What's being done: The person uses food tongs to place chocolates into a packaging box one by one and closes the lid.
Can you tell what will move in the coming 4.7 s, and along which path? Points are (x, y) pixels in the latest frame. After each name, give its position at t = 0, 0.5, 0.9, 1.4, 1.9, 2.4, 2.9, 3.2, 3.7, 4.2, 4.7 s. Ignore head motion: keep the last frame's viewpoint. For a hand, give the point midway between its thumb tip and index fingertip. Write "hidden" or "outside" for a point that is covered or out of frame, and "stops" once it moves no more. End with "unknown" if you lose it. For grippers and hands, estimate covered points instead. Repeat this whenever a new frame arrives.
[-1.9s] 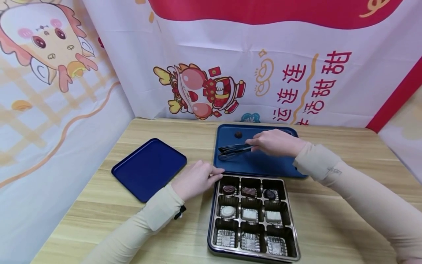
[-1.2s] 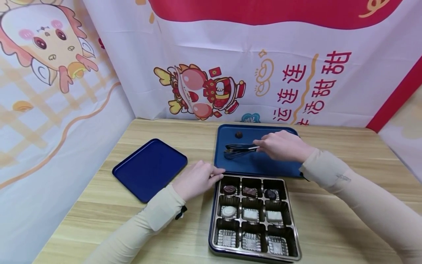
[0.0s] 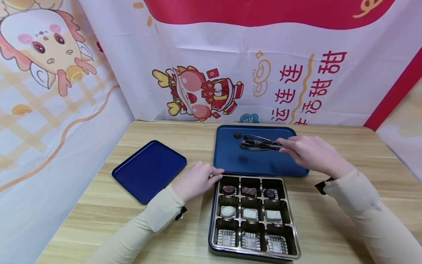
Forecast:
metal food tongs: (280, 146) (287, 148) (290, 151) (284, 177) (273, 211) (268, 218) (267, 219) (269, 214) (285, 166) (297, 138) (288, 142)
oval dark chocolate: (244, 145) (250, 146) (247, 151) (235, 181) (225, 222) (224, 230) (224, 231) (227, 237) stops
right hand: (274, 146) (284, 149) (284, 153) (280, 178) (268, 212) (261, 218) (258, 218) (259, 214) (279, 167) (290, 140) (282, 148)

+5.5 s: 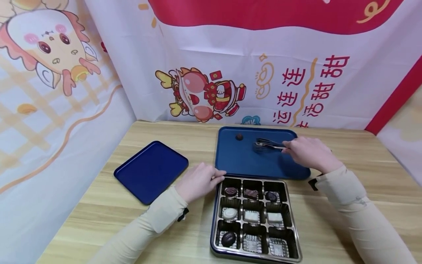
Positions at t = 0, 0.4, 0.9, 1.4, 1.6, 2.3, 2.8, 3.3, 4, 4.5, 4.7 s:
metal food tongs: (286, 147) (285, 148) (286, 147) (286, 148) (286, 147) (292, 150) (301, 152) (302, 170) (300, 215) (298, 224) (297, 227)
heart-shaped dark chocolate: (258, 146) (257, 148) (257, 147) (257, 148) (257, 148) (258, 148) (261, 152) (257, 169) (252, 221) (253, 234) (253, 238)
right hand: (278, 149) (279, 149) (279, 149) (280, 149) (280, 149) (286, 151) (296, 155) (297, 171) (293, 216) (291, 225) (289, 229)

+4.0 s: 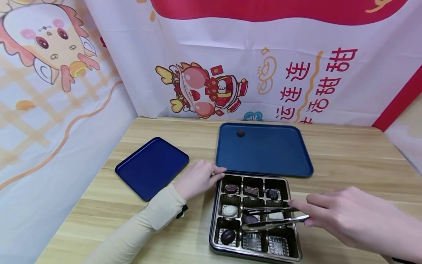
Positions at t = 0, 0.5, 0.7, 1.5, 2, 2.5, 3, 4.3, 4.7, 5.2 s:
metal food tongs: (299, 215) (297, 224) (296, 227) (297, 177) (285, 134) (270, 129) (267, 130) (285, 131) (297, 133) (309, 151)
heart-shaped dark chocolate: (250, 220) (252, 233) (252, 237) (252, 241) stops
round dark chocolate: (241, 133) (241, 133) (241, 133) (241, 133) (241, 133) (241, 133) (239, 133) (250, 129) (258, 127) (265, 146)
right hand: (292, 216) (290, 225) (288, 230) (289, 177) (277, 137) (262, 134) (260, 135) (277, 133) (289, 137) (304, 155)

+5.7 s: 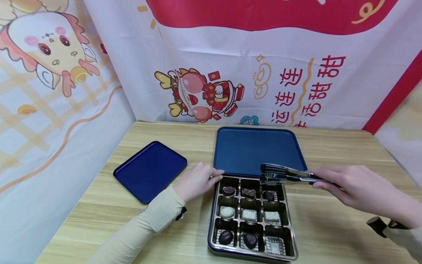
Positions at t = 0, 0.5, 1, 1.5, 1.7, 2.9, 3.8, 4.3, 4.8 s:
metal food tongs: (313, 177) (319, 204) (323, 221) (320, 225) (320, 223) (315, 157) (313, 150) (310, 150) (309, 152)
round dark chocolate: (265, 176) (270, 206) (274, 229) (273, 237) (272, 240) stops
right hand: (308, 182) (313, 206) (319, 223) (316, 226) (315, 223) (311, 161) (308, 152) (304, 151) (300, 151)

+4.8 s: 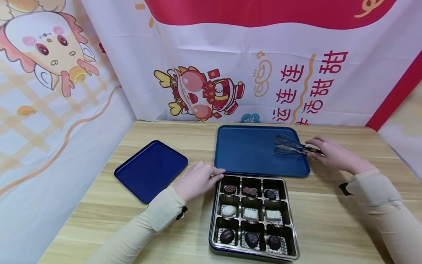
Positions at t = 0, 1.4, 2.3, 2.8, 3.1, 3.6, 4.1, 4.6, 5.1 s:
dark blue square box lid: (151, 172) (151, 172) (153, 172) (155, 168) (163, 158) (186, 139) (229, 143) (247, 156) (261, 154)
left hand: (222, 173) (140, 151) (137, 152) (132, 152) (134, 146) (153, 126) (188, 123) (207, 136) (214, 146)
right hand: (302, 149) (290, 158) (291, 159) (290, 158) (288, 153) (285, 140) (282, 132) (274, 141) (288, 141)

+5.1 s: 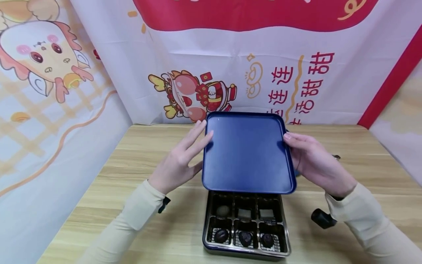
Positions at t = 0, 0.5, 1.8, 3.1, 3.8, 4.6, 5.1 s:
dark blue square box lid: (248, 153) (247, 158) (247, 185) (243, 209) stops
left hand: (205, 146) (203, 150) (209, 155) (214, 176) (207, 177) (221, 184) (222, 206)
right hand: (276, 140) (275, 136) (267, 152) (259, 178) (256, 176) (257, 191) (263, 205)

